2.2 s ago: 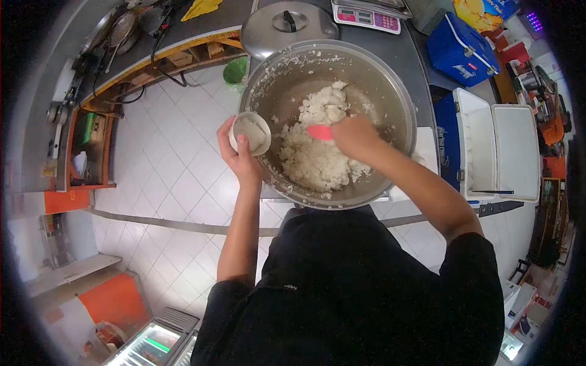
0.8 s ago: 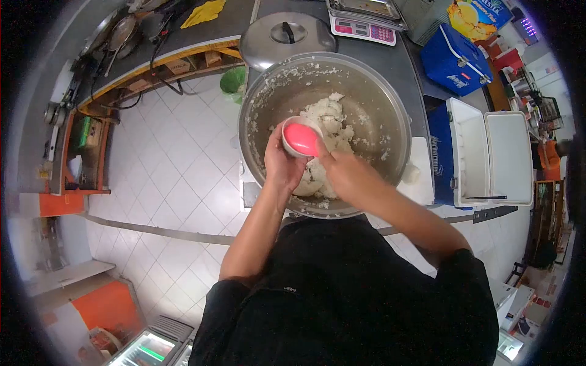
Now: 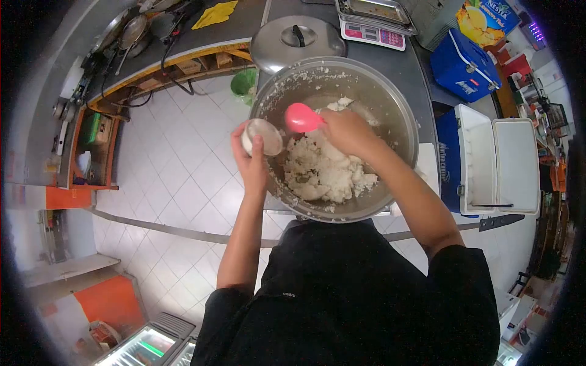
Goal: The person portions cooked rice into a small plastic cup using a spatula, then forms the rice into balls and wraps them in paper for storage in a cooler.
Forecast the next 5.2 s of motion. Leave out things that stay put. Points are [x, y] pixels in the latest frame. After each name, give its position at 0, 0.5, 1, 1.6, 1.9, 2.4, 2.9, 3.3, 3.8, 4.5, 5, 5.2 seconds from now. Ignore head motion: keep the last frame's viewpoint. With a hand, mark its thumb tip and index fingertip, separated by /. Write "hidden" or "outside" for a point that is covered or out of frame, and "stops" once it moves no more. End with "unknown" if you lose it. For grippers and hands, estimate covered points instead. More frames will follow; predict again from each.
small white plastic cup: [262, 138] [256, 144] [257, 144] [297, 152] [305, 168] [287, 154] [285, 151] [280, 145] [293, 142] [410, 136] [409, 128] [417, 129]
pink rice spatula: [306, 119] [296, 177] [325, 165] [310, 152] [316, 162] [300, 153] [299, 153] [341, 144] [302, 156] [368, 138] stops
molded rice ball: hidden hidden hidden hidden hidden hidden hidden [281, 144] [294, 136] [411, 133] [410, 126] [416, 128]
left hand: [256, 136]/[245, 124] [262, 143]/[241, 130] [264, 144]/[246, 130] [274, 137]/[297, 136] [277, 149]/[297, 150] [282, 146]/[284, 138] [270, 133]/[286, 134] [257, 128]/[276, 125] [260, 131]/[291, 127] [357, 117]/[369, 107] [436, 201]/[434, 197] [416, 217]/[419, 207]
right hand: [316, 129]/[322, 130] [309, 180]/[311, 181] [333, 169]/[333, 173] [330, 186]/[330, 158] [336, 175]/[329, 167] [312, 181]/[301, 166] [332, 175]/[308, 149] [364, 161]/[350, 136] [326, 174]/[314, 165] [412, 160]/[434, 103] [407, 138]/[418, 108] [429, 145]/[433, 126]

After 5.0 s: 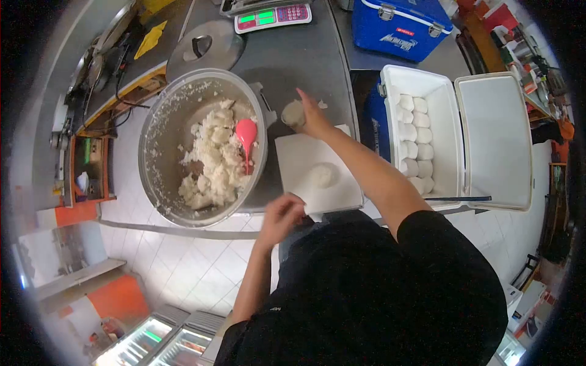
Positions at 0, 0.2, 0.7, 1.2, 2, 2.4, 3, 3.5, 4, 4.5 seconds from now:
white wrapping paper sheet: [319, 171] [319, 171] [320, 166] [323, 174] [316, 178] [313, 178] [320, 171] [321, 171] [328, 177] [326, 180]
left hand: [300, 207]/[301, 201] [314, 218]/[316, 206] [309, 202]/[311, 197] [309, 203]/[306, 193] [313, 202]/[307, 192] [308, 198]/[304, 188] [336, 204]/[327, 180] [336, 199]/[329, 174] [334, 199]/[324, 181] [316, 188]/[317, 173]
right hand: [295, 127]/[299, 88] [309, 132]/[310, 107] [354, 186]/[344, 171] [283, 182]/[262, 158] [271, 152]/[259, 124] [334, 189]/[328, 164] [346, 195]/[350, 194] [345, 163]/[345, 153] [323, 186]/[323, 172] [325, 197]/[327, 175]

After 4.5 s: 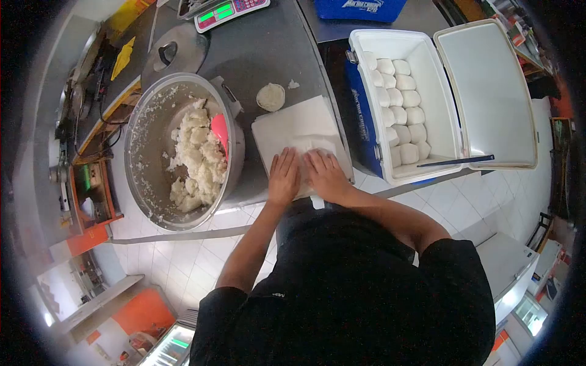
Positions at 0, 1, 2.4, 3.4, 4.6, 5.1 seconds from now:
small white plastic cup: [271, 98] [271, 98] [273, 97] [303, 140] [102, 202] [117, 191]
pink rice spatula: [220, 131] [220, 131] [220, 131] [220, 131] [205, 127] [174, 192]
molded rice ball: hidden [309, 131] [428, 149] [432, 147] hidden hidden
white wrapping paper sheet: [305, 161] [311, 131] [429, 148] [432, 147] hidden hidden
left hand: [298, 170]/[296, 155] [301, 140]/[299, 136] [292, 103]/[245, 97] [298, 145]/[302, 127] [101, 214]/[100, 193] [117, 200]/[112, 185]
right hand: [309, 179]/[306, 156] [308, 133]/[320, 137] [425, 156]/[426, 153] [400, 100]/[392, 86] [205, 139]/[219, 123] [183, 194]/[189, 193]

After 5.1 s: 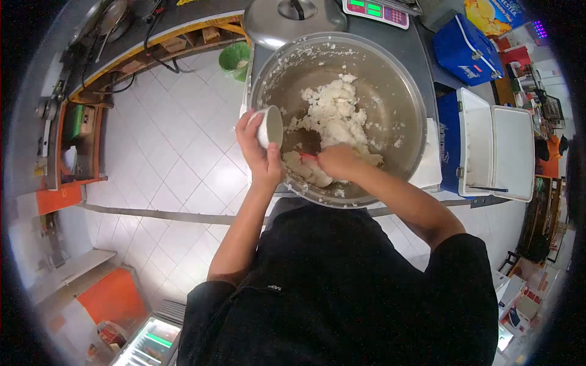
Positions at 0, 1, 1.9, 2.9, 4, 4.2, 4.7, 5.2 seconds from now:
small white plastic cup: [268, 128] [334, 125] [260, 138] [294, 137] [271, 133] [276, 131] [326, 146] [291, 133]
pink rice spatula: [309, 159] [362, 113] [300, 157] [336, 146] [320, 174] [349, 177] [335, 144] [341, 122]
left hand: [274, 141]/[259, 114] [309, 108]/[334, 105] [261, 142]/[236, 127] [275, 118]/[290, 115] [256, 135]/[254, 114] [262, 127]/[264, 110] [309, 120]/[330, 129] [274, 118]/[285, 113]
right hand: [325, 164]/[329, 166] [391, 145]/[390, 115] [316, 151]/[315, 149] [361, 157]/[350, 153] [339, 176]/[341, 174] [366, 183]/[361, 181] [359, 174]/[357, 144] [360, 139]/[354, 128]

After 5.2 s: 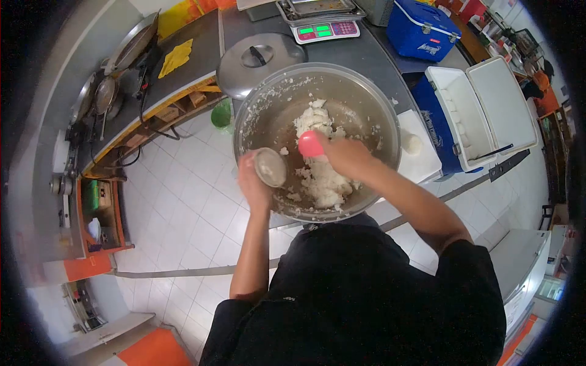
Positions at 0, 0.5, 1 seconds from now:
small white plastic cup: [268, 167] [249, 173] [265, 169]
pink rice spatula: [312, 145] [304, 193] [329, 168]
left hand: [249, 158]/[260, 152] [235, 176]/[236, 160] [246, 156]/[259, 153]
right hand: [330, 153]/[324, 145] [312, 187]/[314, 184] [347, 171]/[337, 168]

